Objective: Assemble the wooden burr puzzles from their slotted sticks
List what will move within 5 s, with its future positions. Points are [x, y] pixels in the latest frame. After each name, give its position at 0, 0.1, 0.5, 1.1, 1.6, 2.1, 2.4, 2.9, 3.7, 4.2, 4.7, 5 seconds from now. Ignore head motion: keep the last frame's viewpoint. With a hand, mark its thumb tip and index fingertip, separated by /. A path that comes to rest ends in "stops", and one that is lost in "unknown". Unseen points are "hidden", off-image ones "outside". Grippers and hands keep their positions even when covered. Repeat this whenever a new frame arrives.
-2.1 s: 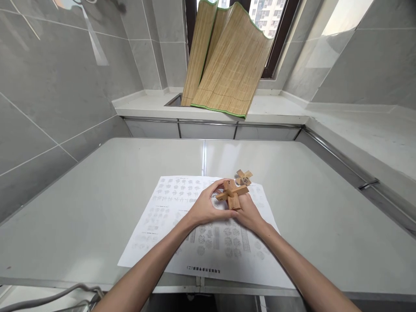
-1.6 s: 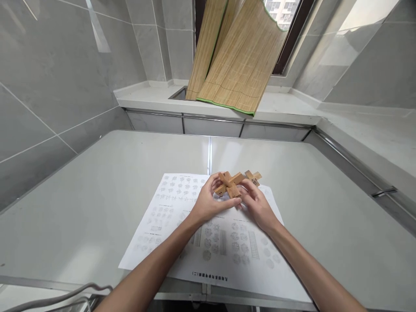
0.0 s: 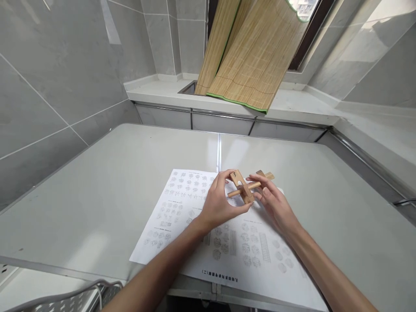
brown wooden slat with C-shaped slot: [242, 187] [242, 187] [243, 191] [247, 198] [242, 190] [244, 192] [231, 179] [208, 175] [180, 176] stops
brown slotted wooden slat: [244, 189] [243, 190] [246, 195] [248, 202] [246, 190] [253, 198] [250, 195] [249, 196] [251, 200] [250, 194] [246, 199] [252, 200]
brown slotted wooden slat: [244, 192] [244, 191] [251, 196] [254, 204] [251, 185] [253, 193] [250, 200] [247, 200] [250, 204] [257, 188] [260, 189] [263, 188]
left hand: [250, 203]/[238, 173] [248, 201]/[240, 173] [247, 204]/[247, 177] [248, 211]/[255, 184] [256, 206]/[241, 175] [256, 208]/[244, 181] [241, 186]/[229, 170] [217, 183]/[203, 164] [216, 189]/[212, 182] [262, 191]/[260, 187] [256, 192]/[251, 204] [264, 198]/[251, 197]
right hand: [260, 188]/[250, 178] [261, 191]/[249, 176] [255, 184]/[246, 190] [252, 194]/[262, 203] [255, 190]/[254, 192] [255, 185]/[249, 191] [258, 183]/[251, 191] [254, 184]/[247, 191] [258, 186]/[249, 193] [264, 185]/[248, 185] [266, 184]/[252, 186] [270, 182]/[253, 186]

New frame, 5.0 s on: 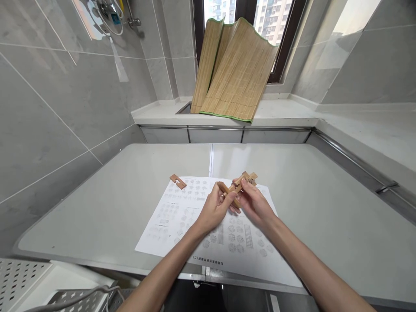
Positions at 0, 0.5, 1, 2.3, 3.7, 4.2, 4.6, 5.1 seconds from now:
brown slotted wooden slat: [229, 194] [233, 194] [229, 195] [164, 193] [164, 195] [165, 191] [165, 185] [165, 185]
brown slotted wooden slat: [239, 185] [239, 187] [238, 188] [220, 212] [182, 183] [182, 180] stops
left hand: [235, 191]/[230, 193] [237, 195]/[236, 183] [233, 195]/[235, 186] [168, 189]/[162, 179] [183, 195]/[171, 187] [181, 191]/[171, 186] [190, 186]/[187, 184] [214, 188]/[213, 189]
right hand: [242, 179]/[232, 184] [242, 178]/[236, 185] [241, 179]/[236, 185] [224, 197]/[223, 203] [178, 178]/[180, 178] [219, 185]/[219, 186] [245, 180]/[252, 182] [244, 179]/[249, 183]

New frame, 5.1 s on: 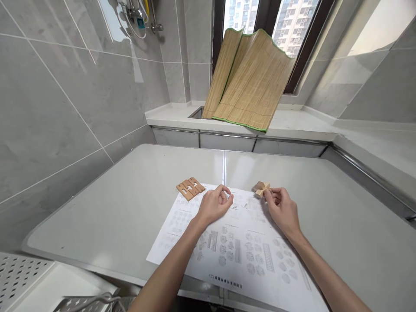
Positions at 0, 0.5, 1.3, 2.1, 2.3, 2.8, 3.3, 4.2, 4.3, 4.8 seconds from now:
short pale notched wooden stick: [262, 190] [239, 197] [242, 201] [242, 199] [238, 194] [231, 190] [240, 198] [228, 191] [228, 193] [230, 205]
short pale notched wooden stick: [262, 190] [239, 197] [242, 201] [244, 201] [246, 199] [241, 207] stops
short pale wooden key stick: [262, 190] [239, 197] [242, 201] [244, 198] [240, 193] [232, 188] [243, 196] [255, 193] [256, 197] [251, 204]
left hand: [232, 197]/[231, 197] [248, 205]/[245, 196] [254, 210]/[246, 197] [252, 207]/[244, 193] [247, 200]/[239, 190] [241, 193]/[235, 186] [251, 208]/[245, 192] [235, 198]/[229, 183] [235, 201]/[229, 185] [231, 217]/[237, 194]
right hand: [264, 190]/[268, 194] [246, 202]/[242, 201] [251, 210]/[249, 203] [242, 211]/[245, 192] [241, 208]/[244, 193] [237, 216]/[240, 201] [249, 202]/[245, 200] [253, 196]/[255, 199] [253, 198]/[258, 205] [250, 201]/[261, 215]

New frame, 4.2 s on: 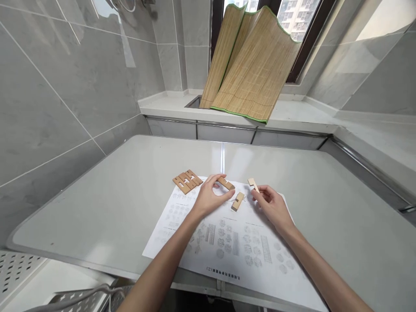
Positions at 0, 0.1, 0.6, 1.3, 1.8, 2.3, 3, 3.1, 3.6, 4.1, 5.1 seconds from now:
brown wooden slat with C-shaped slot: [188, 181] [188, 181] [188, 181] [188, 181] [188, 181] [188, 181] [188, 181] [188, 181] [188, 181] [191, 181] [198, 184]
brown slotted wooden slat: [181, 185] [181, 185] [181, 185] [181, 185] [181, 185] [181, 185] [181, 185] [181, 185] [181, 185] [184, 184] [190, 184]
brown slotted wooden slat: [194, 178] [194, 178] [194, 178] [194, 178] [194, 178] [194, 178] [194, 178] [194, 178] [194, 178] [195, 179] [201, 182]
short pale notched wooden stick: [226, 184] [225, 186] [228, 198] [231, 204] [176, 201] [167, 199] stops
short pale notched wooden stick: [238, 201] [238, 201] [238, 201] [236, 204] [181, 196] [171, 195] stops
short pale wooden key stick: [254, 186] [254, 190] [249, 197] [242, 204] [187, 193] [177, 191] stops
left hand: [233, 192]/[227, 176] [233, 195]/[227, 178] [229, 210]/[235, 187] [243, 217]/[241, 194] [190, 203]/[176, 183] [182, 199]/[167, 183] [160, 179]/[160, 184] [160, 180]/[160, 185] [160, 181]/[157, 184] [192, 187]/[189, 177] [203, 192]/[204, 183]
right hand: [252, 189]/[253, 192] [251, 192]/[256, 198] [248, 194]/[259, 208] [243, 198]/[251, 212] [242, 203]/[243, 216] [242, 203]/[243, 216] [241, 203]/[243, 216] [241, 203]/[243, 216] [240, 204]/[243, 217] [241, 202]/[243, 216] [241, 202]/[246, 217]

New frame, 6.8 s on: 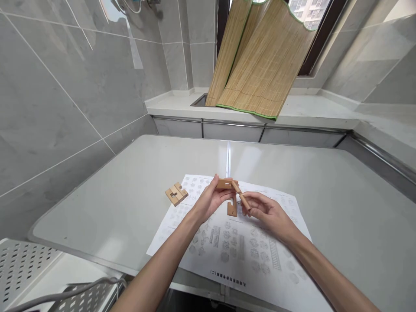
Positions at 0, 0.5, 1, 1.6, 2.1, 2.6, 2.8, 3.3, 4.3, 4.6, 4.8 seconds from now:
brown wooden slat with C-shaped slot: [232, 207] [232, 207] [232, 207] [232, 207] [232, 207] [232, 207] [232, 207] [232, 207] [233, 204] [231, 201] [231, 198]
brown slotted wooden slat: [225, 185] [227, 188] [230, 192] [231, 192] [234, 192] [238, 199] [241, 199] [242, 201] [255, 187] [258, 184] [261, 183]
brown slotted wooden slat: [240, 195] [238, 205] [240, 207] [238, 199] [239, 200] [238, 198] [238, 198] [240, 198] [255, 184] [258, 182] [260, 180]
left hand: [217, 173]/[234, 179] [219, 177]/[238, 185] [227, 187]/[242, 188] [234, 198]/[237, 181] [238, 200]/[240, 184] [244, 210]/[243, 188] [246, 213]/[246, 191] [250, 222]/[248, 194] [239, 200]/[230, 197] [238, 206]/[227, 204] [237, 203]/[228, 203]
right hand: [246, 208]/[239, 198] [244, 220]/[235, 205] [246, 217]/[236, 203] [248, 211]/[240, 197] [248, 212]/[239, 205] [248, 211]/[240, 205] [248, 210]/[242, 208] [248, 206]/[241, 208] [258, 193]/[255, 192] [262, 191]/[260, 191] [263, 190]/[262, 190]

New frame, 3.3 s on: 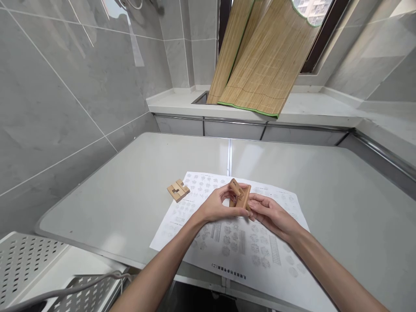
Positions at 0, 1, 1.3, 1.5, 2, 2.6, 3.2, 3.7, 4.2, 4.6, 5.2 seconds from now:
brown wooden slat with C-shaped slot: [233, 201] [234, 200] [232, 197] [232, 194] [228, 181] [224, 186] [242, 186] [249, 192] [249, 196] [252, 201] [250, 199]
brown slotted wooden slat: [243, 197] [256, 184] [259, 181] [261, 180] [261, 180] [259, 182] [257, 184] [256, 185] [251, 194] [249, 199] [247, 197]
brown slotted wooden slat: [240, 194] [255, 180] [258, 178] [261, 177] [261, 177] [258, 178] [255, 181] [254, 184] [247, 190] [249, 196] [247, 195]
left hand: [250, 216]/[249, 190] [239, 196]/[230, 193] [238, 202]/[228, 200] [238, 199]/[229, 199] [228, 179]/[225, 180] [223, 175]/[227, 177] [237, 188]/[235, 192] [242, 191]/[243, 194] [241, 191]/[240, 194] [242, 192]/[244, 196] [239, 188]/[239, 193]
right hand: [248, 202]/[242, 204] [259, 189]/[255, 189] [262, 187]/[261, 188] [263, 186]/[262, 187] [264, 186]/[263, 187] [262, 187]/[261, 188] [259, 190]/[257, 188] [256, 195]/[251, 189] [249, 202]/[242, 204] [248, 208]/[252, 228] [245, 207]/[251, 227]

